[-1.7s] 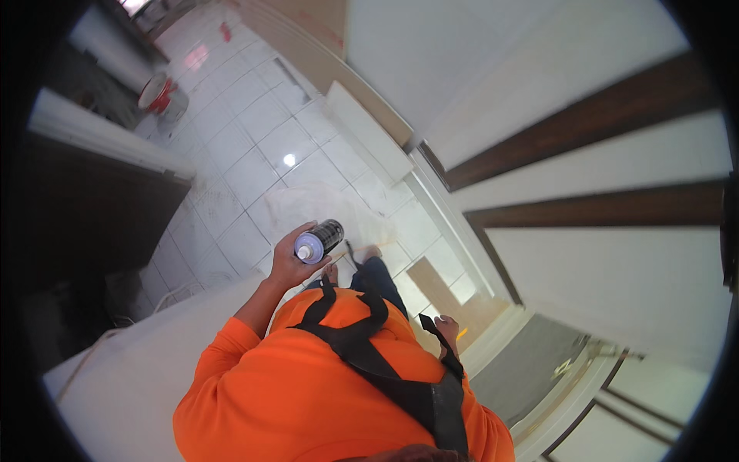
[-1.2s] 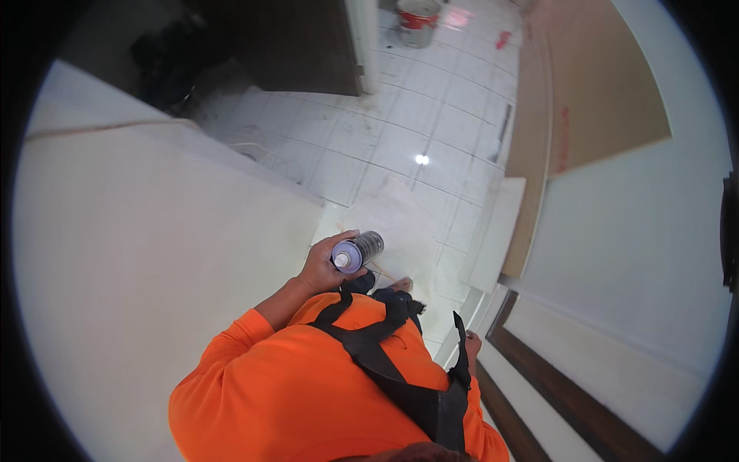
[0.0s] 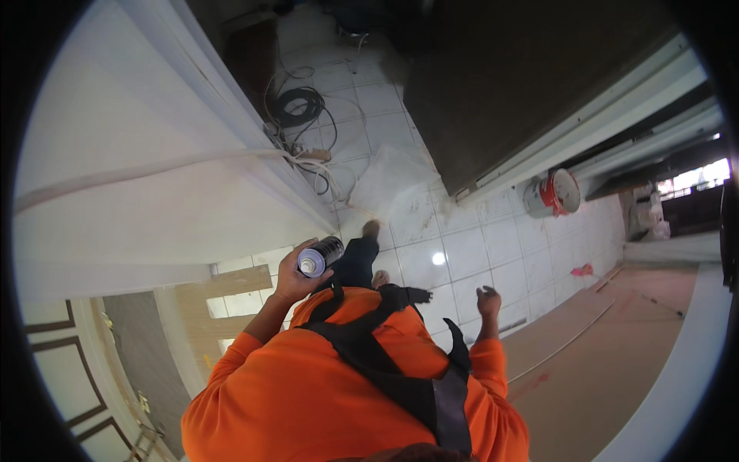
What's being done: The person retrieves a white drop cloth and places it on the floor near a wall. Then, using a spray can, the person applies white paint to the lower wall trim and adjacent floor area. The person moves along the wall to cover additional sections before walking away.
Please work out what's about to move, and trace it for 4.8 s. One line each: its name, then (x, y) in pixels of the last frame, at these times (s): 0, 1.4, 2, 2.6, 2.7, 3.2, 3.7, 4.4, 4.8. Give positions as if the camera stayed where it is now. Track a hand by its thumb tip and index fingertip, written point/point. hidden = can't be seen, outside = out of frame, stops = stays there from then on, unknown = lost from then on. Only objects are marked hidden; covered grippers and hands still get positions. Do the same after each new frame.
black spray paint can: (320, 256) (134, 352) (104, 363) (80, 303) (77, 290) (68, 233) (75, 183) (130, 110) (157, 78)
black spray can cap: hidden hidden (113, 386) (76, 307) (73, 293) (65, 232) (76, 174) (133, 102) (160, 71)
left hand: (335, 272)/(320, 239) (138, 349)/(132, 352) (106, 392)/(112, 395) (74, 302)/(75, 302) (72, 288)/(73, 288) (65, 227)/(66, 227) (74, 175)/(78, 168) (108, 177)/(108, 185) (136, 107)/(138, 108)
right hand: (482, 289)/(486, 289) (140, 332)/(122, 327) (107, 363)/(100, 365) (84, 308)/(76, 296) (80, 295)/(75, 283) (69, 239)/(68, 226) (75, 185)/(78, 165) (132, 104)/(138, 95) (157, 72)/(165, 65)

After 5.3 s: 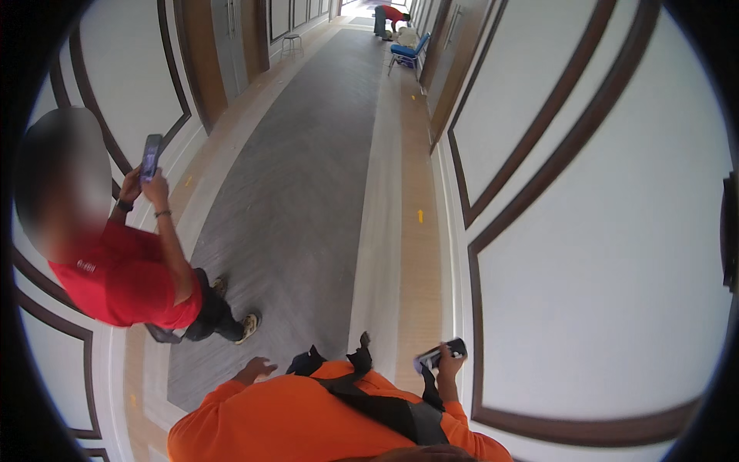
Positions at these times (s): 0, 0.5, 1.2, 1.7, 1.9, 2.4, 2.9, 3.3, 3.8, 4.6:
black spray paint can: (435, 357) (438, 236) (421, 130) (416, 104) (409, 87) (393, 56) (392, 58) (375, 37) (366, 33) (360, 16)
black spray can cap: (456, 348) (445, 225) (430, 123) (424, 100) (413, 83) (393, 52) (398, 55) (380, 36) (366, 33) (362, 15)
left hand: (277, 365)/(269, 360) (297, 276)/(289, 278) (312, 154)/(304, 160) (323, 108)/(319, 110) (328, 82)/(322, 86) (331, 68)/(325, 74) (330, 47)/(325, 50) (325, 41)/(320, 45) (321, 37)/(317, 40) (324, 26)/(321, 28)
right hand: (432, 347)/(450, 342) (440, 226)/(451, 229) (418, 125)/(424, 128) (412, 99)/(420, 102) (410, 102)/(419, 110) (395, 52)/(401, 52) (389, 56)/(391, 58) (371, 36)/(375, 38) (366, 31)/(371, 33) (360, 14)/(365, 15)

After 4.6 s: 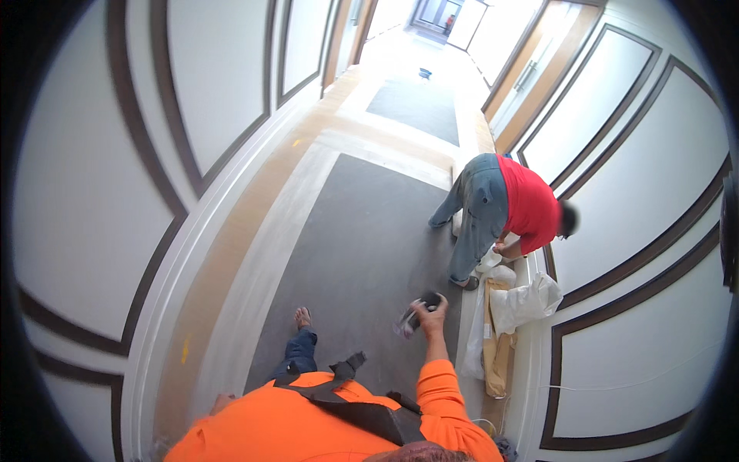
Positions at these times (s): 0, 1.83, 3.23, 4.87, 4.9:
black spray paint can: (416, 315) (427, 144) (483, 85) hidden hidden
black spray can cap: (431, 300) (433, 144) (489, 85) hidden hidden
left hand: (238, 393)/(230, 391) (369, 96)/(365, 97) (425, 71)/(421, 73) (435, 50)/(432, 51) (434, 49)/(431, 50)
right hand: (420, 303)/(440, 297) (425, 140)/(435, 147) (484, 83)/(491, 86) (466, 66)/(470, 70) (465, 66)/(469, 70)

